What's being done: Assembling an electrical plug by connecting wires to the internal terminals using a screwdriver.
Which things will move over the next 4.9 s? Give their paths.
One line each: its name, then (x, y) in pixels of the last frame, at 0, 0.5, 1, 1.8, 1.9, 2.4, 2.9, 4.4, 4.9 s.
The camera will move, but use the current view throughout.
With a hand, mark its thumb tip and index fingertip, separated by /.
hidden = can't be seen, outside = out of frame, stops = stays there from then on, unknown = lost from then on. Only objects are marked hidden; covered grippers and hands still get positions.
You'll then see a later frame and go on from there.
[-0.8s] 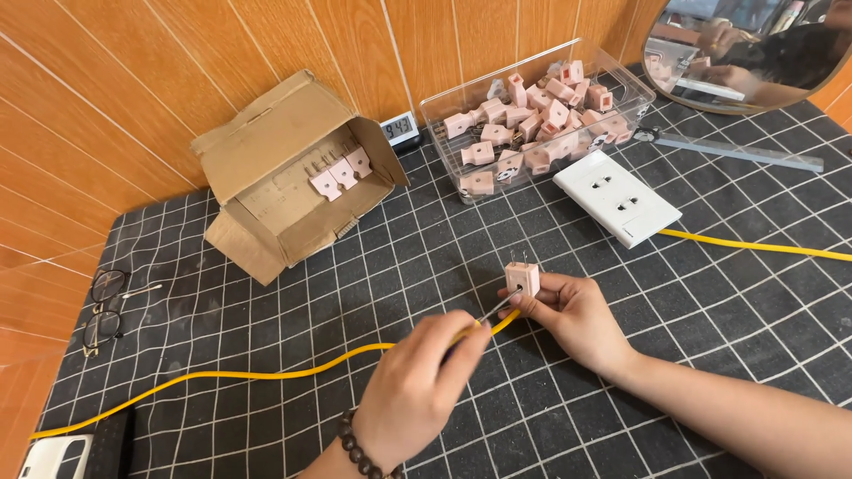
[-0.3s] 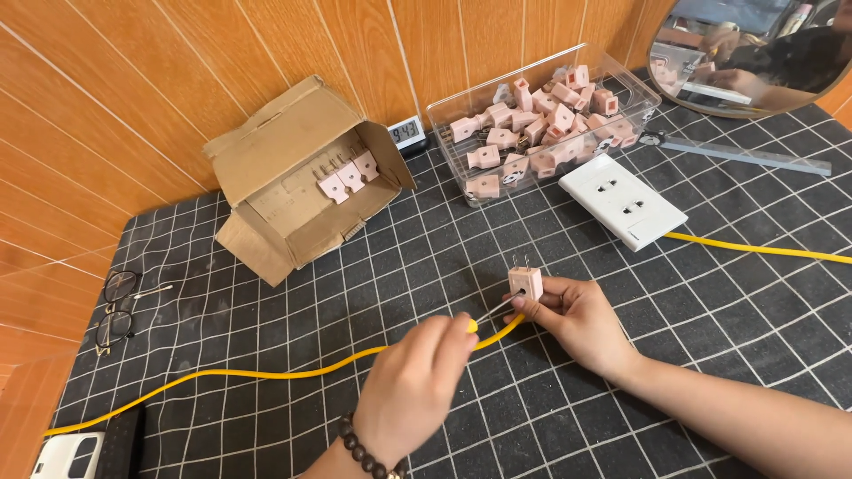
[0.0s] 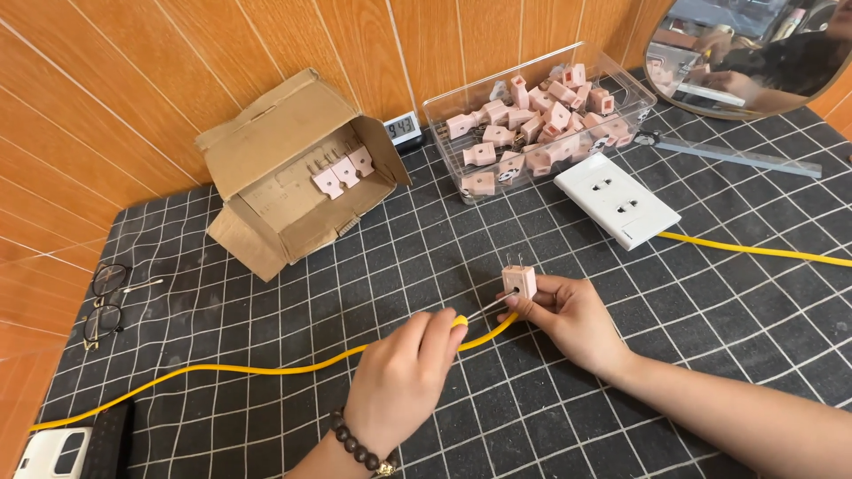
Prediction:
left hand: (462, 332)/(452, 318) (482, 350)/(477, 343) (479, 346)/(482, 336) (464, 334)/(463, 316) (460, 340)/(474, 322) (461, 332)/(460, 314) (477, 343)/(480, 335) (458, 340)/(473, 319) (455, 338)/(476, 320)

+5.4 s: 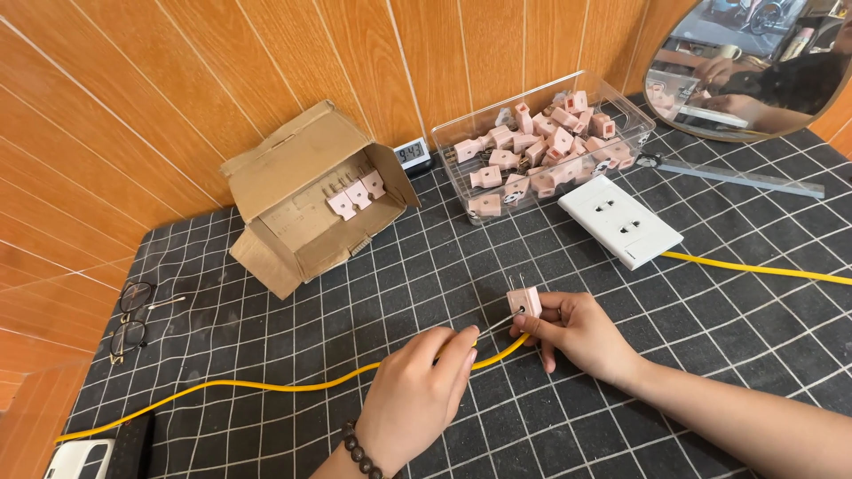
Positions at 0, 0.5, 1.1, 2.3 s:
pink electrical plug: (524, 303) (525, 301) (520, 304) (514, 371)
yellow-handled screwdriver: (475, 339) (471, 339) (439, 324) (420, 319)
long yellow cable: (290, 389) (290, 389) (289, 390) (276, 442)
left hand: (471, 354)/(474, 333) (471, 351)/(469, 330) (443, 332)/(444, 324) (515, 396)/(517, 366)
right hand: (517, 320)/(512, 325) (517, 318)/(512, 327) (518, 320)/(505, 318) (523, 341)/(503, 378)

